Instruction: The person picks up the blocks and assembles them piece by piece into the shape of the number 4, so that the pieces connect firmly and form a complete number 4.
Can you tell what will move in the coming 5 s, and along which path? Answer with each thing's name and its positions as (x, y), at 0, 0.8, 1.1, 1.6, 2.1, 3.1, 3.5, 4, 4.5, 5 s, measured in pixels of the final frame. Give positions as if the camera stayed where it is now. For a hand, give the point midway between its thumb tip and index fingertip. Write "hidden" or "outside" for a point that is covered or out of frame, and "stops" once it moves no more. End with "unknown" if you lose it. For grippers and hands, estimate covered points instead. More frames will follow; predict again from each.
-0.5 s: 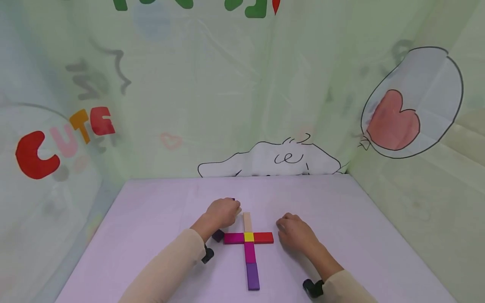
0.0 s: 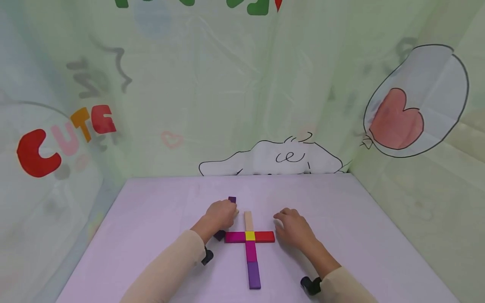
natural wood rectangular block: (236, 214) hidden hidden hidden hidden hidden hidden (228, 218) stops
left hand: (244, 217) (241, 220) (240, 220) (240, 218) (240, 219) (240, 220) (240, 221) (232, 215) (224, 222) (222, 232)
right hand: (286, 223) (281, 219) (280, 219) (280, 218) (278, 218) (279, 219) (278, 219) (274, 216) (266, 208) (254, 200)

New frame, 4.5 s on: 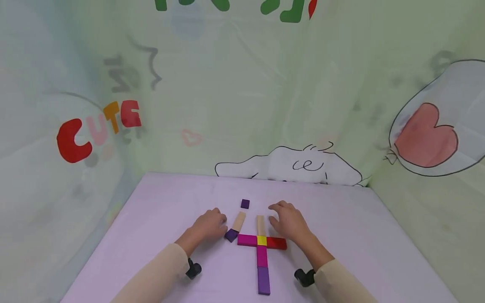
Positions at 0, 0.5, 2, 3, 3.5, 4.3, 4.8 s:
left hand: (237, 224) (234, 234) (255, 233) stops
right hand: (280, 214) (268, 205) (256, 201) (257, 205) stops

